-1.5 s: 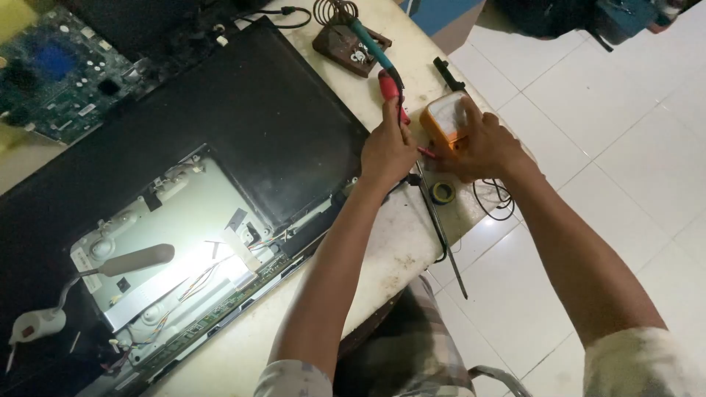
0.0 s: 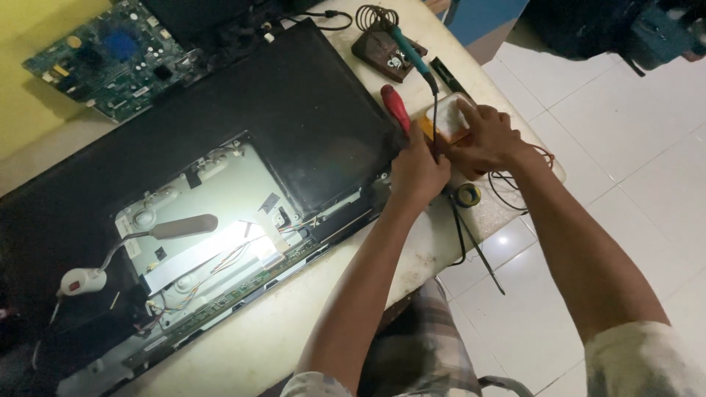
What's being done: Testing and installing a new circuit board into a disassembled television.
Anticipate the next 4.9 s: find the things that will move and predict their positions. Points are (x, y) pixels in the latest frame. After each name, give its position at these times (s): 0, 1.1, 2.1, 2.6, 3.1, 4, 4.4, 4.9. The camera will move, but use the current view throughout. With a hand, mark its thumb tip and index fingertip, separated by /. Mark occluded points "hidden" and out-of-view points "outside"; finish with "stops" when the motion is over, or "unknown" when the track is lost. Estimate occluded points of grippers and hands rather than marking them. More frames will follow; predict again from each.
orange multimeter: (452, 128) (434, 158) stops
red-handled screwdriver: (407, 129) (373, 161) stops
black TV speaker: (108, 314) (108, 314) (108, 314) (108, 314) (121, 334) (121, 342) (140, 349) (143, 356)
left hand: (440, 154)/(415, 123) (229, 276)/(210, 262) (224, 288)/(204, 273) (105, 343)/(83, 322) (111, 351)/(92, 340) (136, 357)/(95, 341) (157, 351)/(122, 328) (163, 359)/(134, 341)
right hand: (440, 151)/(459, 99) (336, 218)/(332, 205) (352, 222)/(352, 199) unknown

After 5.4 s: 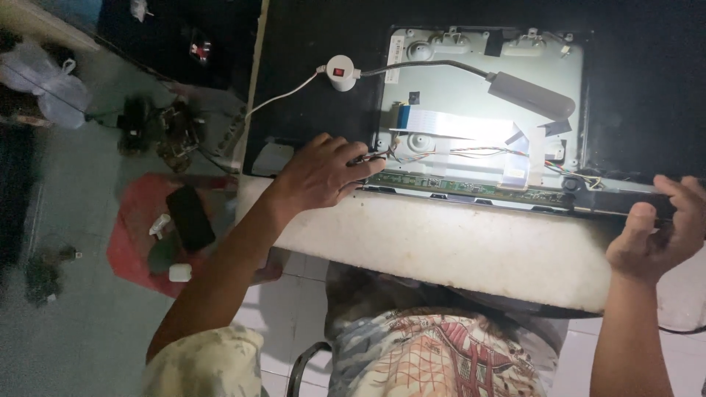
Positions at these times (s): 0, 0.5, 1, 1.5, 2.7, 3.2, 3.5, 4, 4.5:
black TV speaker: (349, 174) (347, 177) (334, 169) (336, 171) (341, 173) (341, 181) (342, 182) (336, 172) (334, 172)
left hand: (355, 182)/(381, 164) (355, 189)/(382, 166) (310, 176)/(311, 134) (304, 177)/(301, 147) (306, 164)/(301, 153) (302, 175)/(301, 169) (299, 176)/(294, 168) (302, 154)/(298, 147) (303, 155)/(300, 149)
right hand: (646, 207)/(659, 184) (645, 207)/(658, 191) (651, 205)/(660, 185) (661, 203)/(650, 210) (658, 211)/(671, 192) unknown

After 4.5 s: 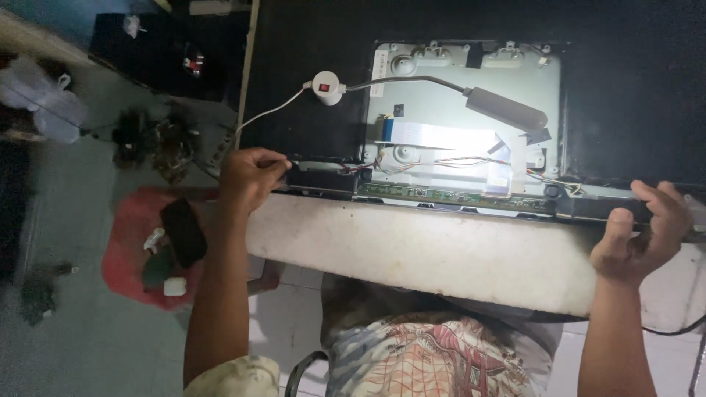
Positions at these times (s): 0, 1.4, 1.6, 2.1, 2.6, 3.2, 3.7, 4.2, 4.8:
white gooseneck lamp: (410, 78) (410, 78) (410, 78) (405, 75) (413, 60) outside outside outside outside
left hand: (291, 165)/(288, 160) (287, 173)/(276, 160) (355, 121)/(340, 89) (349, 91)/(342, 73) (348, 88)/(341, 73) (338, 5)/outside stops
right hand: (625, 213)/(638, 193) (627, 207)/(647, 185) (633, 208)/(647, 186) (637, 203)/(651, 182) (502, 100)/(508, 45) outside outside outside outside

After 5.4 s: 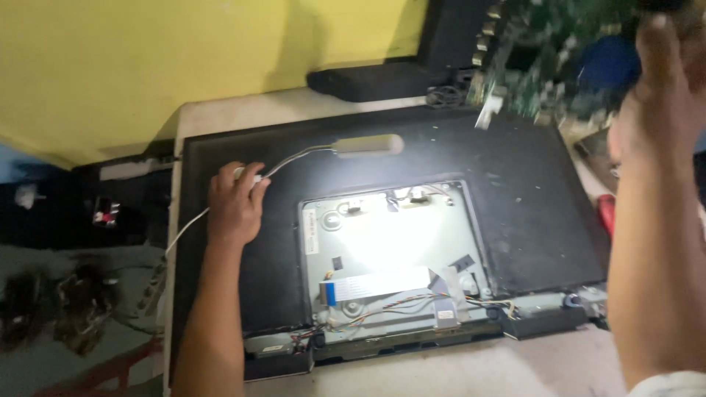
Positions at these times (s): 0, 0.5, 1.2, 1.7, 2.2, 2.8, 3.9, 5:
green circuit board: (563, 61) (440, 211) (427, 212) (426, 213) (427, 215) (433, 220) stops
left hand: (266, 182)/(262, 168) (269, 182)/(263, 166) (266, 186)/(251, 164) (384, 323)/(376, 297) (413, 239)/(385, 218) (421, 228)/(390, 199) (414, 225)/(382, 198) (413, 224)/(384, 198)
right hand: (644, 28)/(660, 28) (475, 201)/(486, 205) (480, 213)/(475, 199) (466, 203)/(472, 198) (465, 196)/(468, 190) (470, 202)/(467, 199) (469, 92)/(477, 89) (492, 77)/(494, 81)

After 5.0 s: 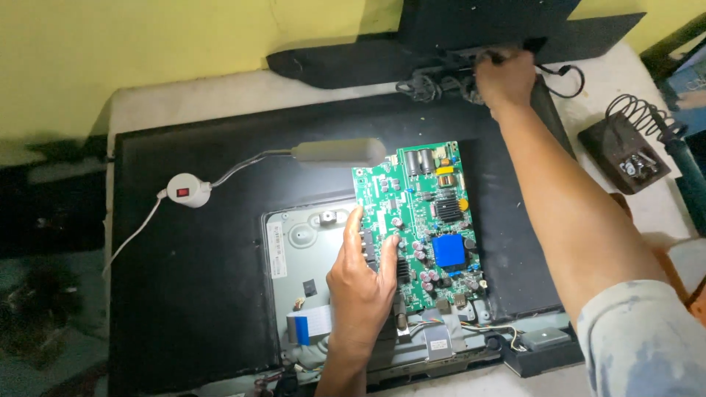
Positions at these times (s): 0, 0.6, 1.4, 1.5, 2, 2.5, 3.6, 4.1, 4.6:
green circuit board: (419, 229) (419, 231) (419, 226) (420, 225) (422, 226) (423, 227) (423, 241) (418, 248) (400, 217)
black plastic port bracket: hidden hidden hidden hidden hidden hidden hidden (507, 213) (547, 227)
left hand: (395, 242)/(359, 209) (396, 243)/(360, 209) (397, 239)/(362, 207) (397, 239)/(362, 207) (399, 242)/(363, 209) (399, 242)/(363, 208) (399, 250)/(363, 216) (386, 257)/(367, 226) (353, 240)/(332, 218)
right hand: (485, 55)/(488, 59) (487, 70)/(498, 42) (497, 64)/(491, 63) (500, 70)/(494, 70) (492, 70)/(485, 56) (490, 69)/(478, 57) (531, 73)/(543, 61) (523, 218)/(505, 208) (532, 231)/(514, 212)

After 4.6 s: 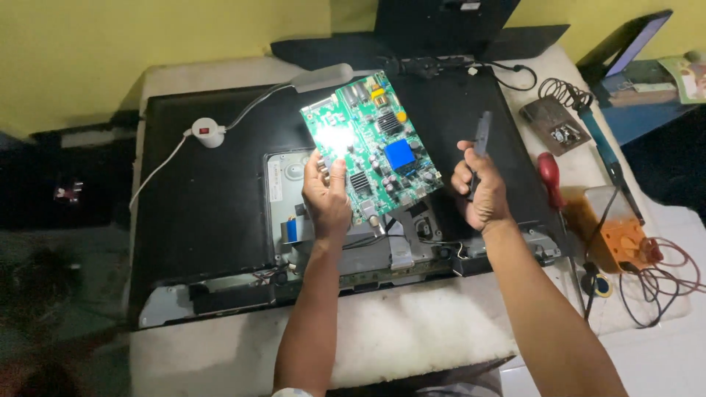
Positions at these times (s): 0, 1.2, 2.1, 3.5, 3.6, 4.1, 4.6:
green circuit board: (372, 147) (357, 130) (353, 129) (371, 126) (371, 124) stops
black plastic port bracket: (479, 152) (445, 182) (445, 180) (438, 181) (438, 179) (440, 180) (445, 180)
left hand: (336, 161)/(321, 149) (350, 162)/(320, 157) (350, 163)/(319, 157) (363, 170)/(333, 158) (365, 171)/(335, 159) (368, 174)/(336, 160) (363, 177)/(335, 162)
right hand: (467, 153)/(457, 145) (457, 176)/(453, 156) (456, 185)/(455, 156) (446, 188)/(443, 171) stops

